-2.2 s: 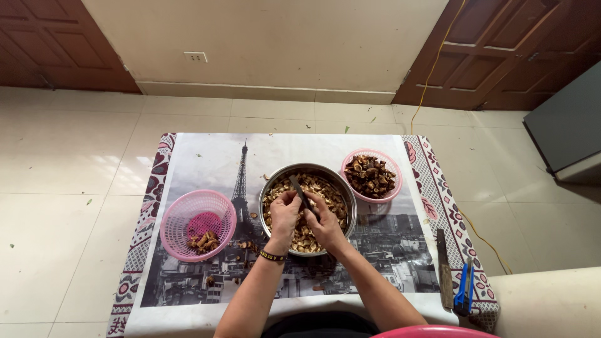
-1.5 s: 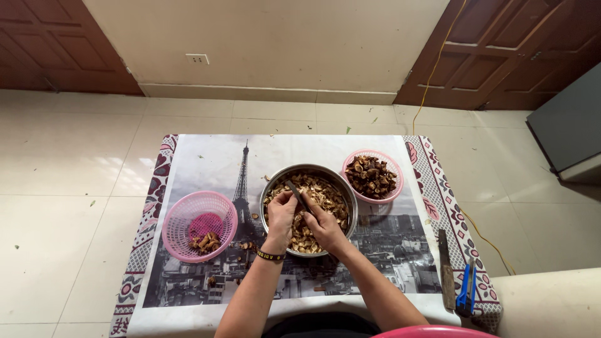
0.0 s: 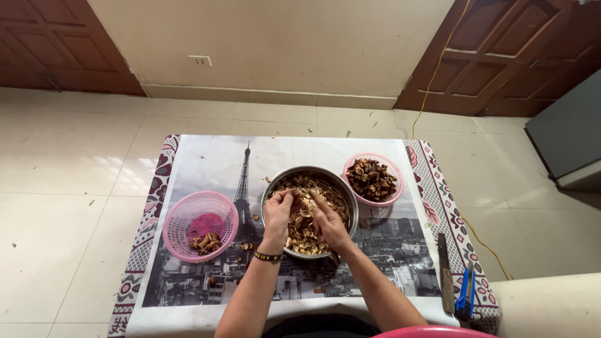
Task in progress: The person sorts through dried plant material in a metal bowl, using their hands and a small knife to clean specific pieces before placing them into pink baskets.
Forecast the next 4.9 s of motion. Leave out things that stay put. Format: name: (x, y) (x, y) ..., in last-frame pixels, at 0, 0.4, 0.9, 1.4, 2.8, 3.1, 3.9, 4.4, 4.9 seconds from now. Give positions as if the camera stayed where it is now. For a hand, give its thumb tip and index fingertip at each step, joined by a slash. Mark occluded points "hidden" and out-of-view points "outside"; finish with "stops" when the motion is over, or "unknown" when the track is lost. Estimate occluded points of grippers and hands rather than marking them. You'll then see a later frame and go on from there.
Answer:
small dark-bladed knife: (317, 216) (305, 206) (310, 206) (308, 207) (317, 216) (327, 211) (330, 214) (331, 217) (321, 221)
dried brown plant piece: (292, 192) (294, 195) (297, 192) (300, 196) (306, 198) (304, 196) hidden hidden hidden
dried brown plant piece: hidden hidden hidden hidden hidden hidden hidden (217, 223) (247, 203)
left hand: (291, 192)/(296, 191) (297, 193)/(300, 194) (293, 192)/(298, 191) (297, 196)/(300, 195) (308, 198)/(309, 201) (305, 198)/(307, 201) (282, 204)/(280, 206) (224, 227)/(217, 225) (245, 194)/(247, 198)
right hand: (313, 209)/(310, 189) (308, 214)/(305, 193) (311, 212)/(307, 190) (309, 209)/(304, 193) (320, 207)/(310, 200) (331, 201)/(317, 196) (332, 206)/(321, 198) (333, 206)/(321, 202) (322, 214)/(315, 203)

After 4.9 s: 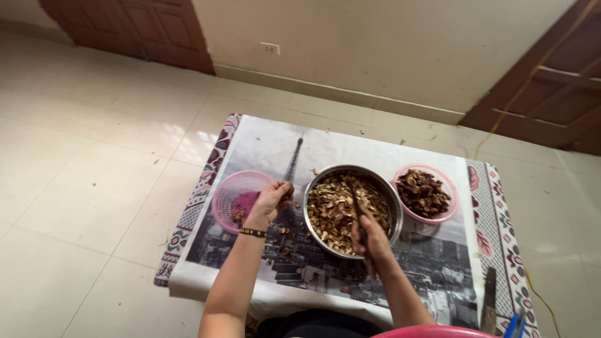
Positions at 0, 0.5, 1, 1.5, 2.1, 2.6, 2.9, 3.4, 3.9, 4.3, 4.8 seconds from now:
small dark-bladed knife: (360, 223) (355, 214) (346, 212) (348, 209) (346, 212) (356, 222) (366, 217) (343, 212) (356, 215) (361, 219) (381, 220)
dried brown plant piece: (288, 192) (343, 198) (334, 198) (339, 198) (333, 199) (342, 199) (333, 194) (330, 198) (338, 195) (337, 192) (333, 195)
left hand: (288, 183)/(289, 186) (339, 201)/(345, 202) (335, 196)/(343, 197) (340, 199)/(345, 198) (336, 194)/(343, 195) (338, 199)/(342, 199) (330, 193)/(334, 194) (334, 194)/(341, 196) (335, 198)/(339, 197) (341, 193)/(341, 187) (332, 193)/(336, 196)
right hand: (362, 216)/(356, 205) (356, 218)/(355, 197) (348, 223)/(351, 196) (351, 215)/(349, 198) (346, 222)/(348, 195) (356, 213)/(349, 200) (369, 209)/(365, 196) (346, 221)/(346, 195) (361, 209)/(351, 199) (366, 211)/(358, 199) (382, 211)/(379, 194)

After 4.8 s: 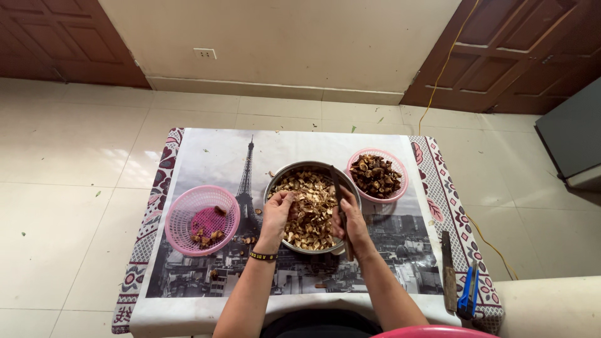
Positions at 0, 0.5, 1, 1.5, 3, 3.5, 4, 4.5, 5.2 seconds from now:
small dark-bladed knife: (341, 210) (314, 212) (307, 209) (306, 208) (329, 210) (304, 212) (310, 214) (324, 216) (319, 214)
right hand: (340, 202)/(336, 186) (316, 217)/(310, 197) (311, 219)/(308, 195) (308, 218)/(305, 195) (331, 201)/(324, 192) (306, 220)/(304, 196) (312, 209)/(303, 198) (321, 210)/(320, 191) (320, 204)/(311, 194)

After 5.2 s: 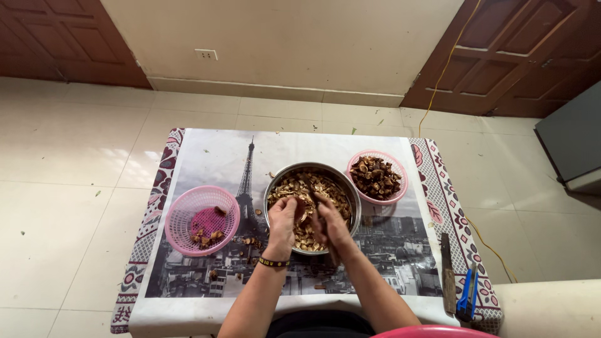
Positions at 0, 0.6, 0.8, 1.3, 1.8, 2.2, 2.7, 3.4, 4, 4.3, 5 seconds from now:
small dark-bladed knife: (319, 216) (334, 216) (323, 217) (307, 209) (330, 215) (304, 212) (330, 219) (331, 220) (326, 223) (313, 225) (305, 215)
dried brown plant piece: (220, 210) (220, 210) (220, 210) (220, 210) (220, 210) (220, 210) (220, 210) (210, 202) (219, 207) (265, 198) (295, 204)
left hand: (292, 198)/(296, 199) (296, 197)/(300, 198) (296, 196)/(301, 197) (300, 199)/(305, 203) (290, 196)/(295, 197) (295, 199)/(301, 200) (297, 197)/(300, 203) (217, 202)/(214, 198) (225, 208)/(223, 208) (259, 194)/(264, 195) (298, 203)/(302, 202)
right hand: (320, 206)/(312, 196) (333, 204)/(329, 191) (319, 214)/(316, 193) (310, 217)/(306, 197) (330, 208)/(328, 190) (307, 222)/(305, 198) (333, 208)/(328, 193) (332, 211)/(327, 197) (326, 214)/(322, 200) (307, 226)/(304, 202) (306, 224)/(306, 200)

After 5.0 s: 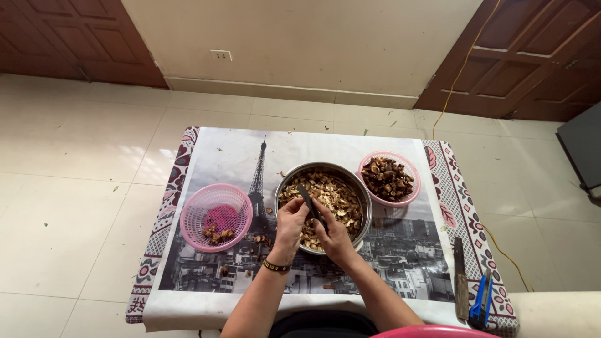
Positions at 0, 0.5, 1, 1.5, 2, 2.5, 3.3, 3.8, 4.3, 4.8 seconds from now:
small dark-bladed knife: (315, 214) (340, 220) (314, 213) (316, 216) (334, 214) (315, 216) (321, 213) (313, 214) (343, 218) (313, 218)
right hand: (316, 223)/(316, 199) (333, 213)/(330, 194) (315, 219)/(310, 200) (320, 224)/(316, 198) (334, 207)/(322, 200) (318, 227)/(314, 201) (324, 222)/(320, 198) (317, 223)/(313, 206) (336, 212)/(334, 192) (315, 227)/(311, 205)

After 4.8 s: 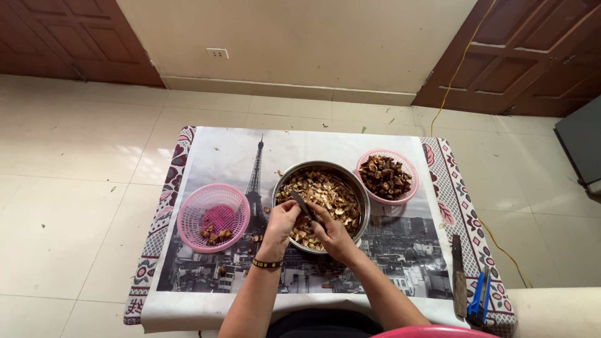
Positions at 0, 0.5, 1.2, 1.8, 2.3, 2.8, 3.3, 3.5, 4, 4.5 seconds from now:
small dark-bladed knife: (311, 216) (341, 215) (333, 219) (312, 216) (318, 215) (312, 216) (318, 225) (329, 216) (338, 220) (338, 218)
dried brown plant piece: (298, 204) (296, 199) (310, 197) (297, 201) (306, 203) (298, 202) (309, 205) (306, 203) hidden hidden
left hand: (300, 203)/(305, 204) (293, 200)/(298, 201) (304, 201)/(308, 196) (301, 200)/(306, 205) (306, 203)/(309, 201) (299, 200)/(305, 202) (308, 206)/(310, 206) (303, 203)/(306, 203) (312, 205)/(309, 205) (250, 218)/(246, 215)
right hand: (313, 225)/(309, 203) (339, 206)/(335, 190) (334, 208)/(320, 210) (317, 227)/(313, 200) (322, 213)/(311, 204) (317, 226)/(311, 200) (320, 218)/(311, 208) (332, 210)/(321, 201) (338, 210)/(334, 193) (340, 211)/(334, 196)

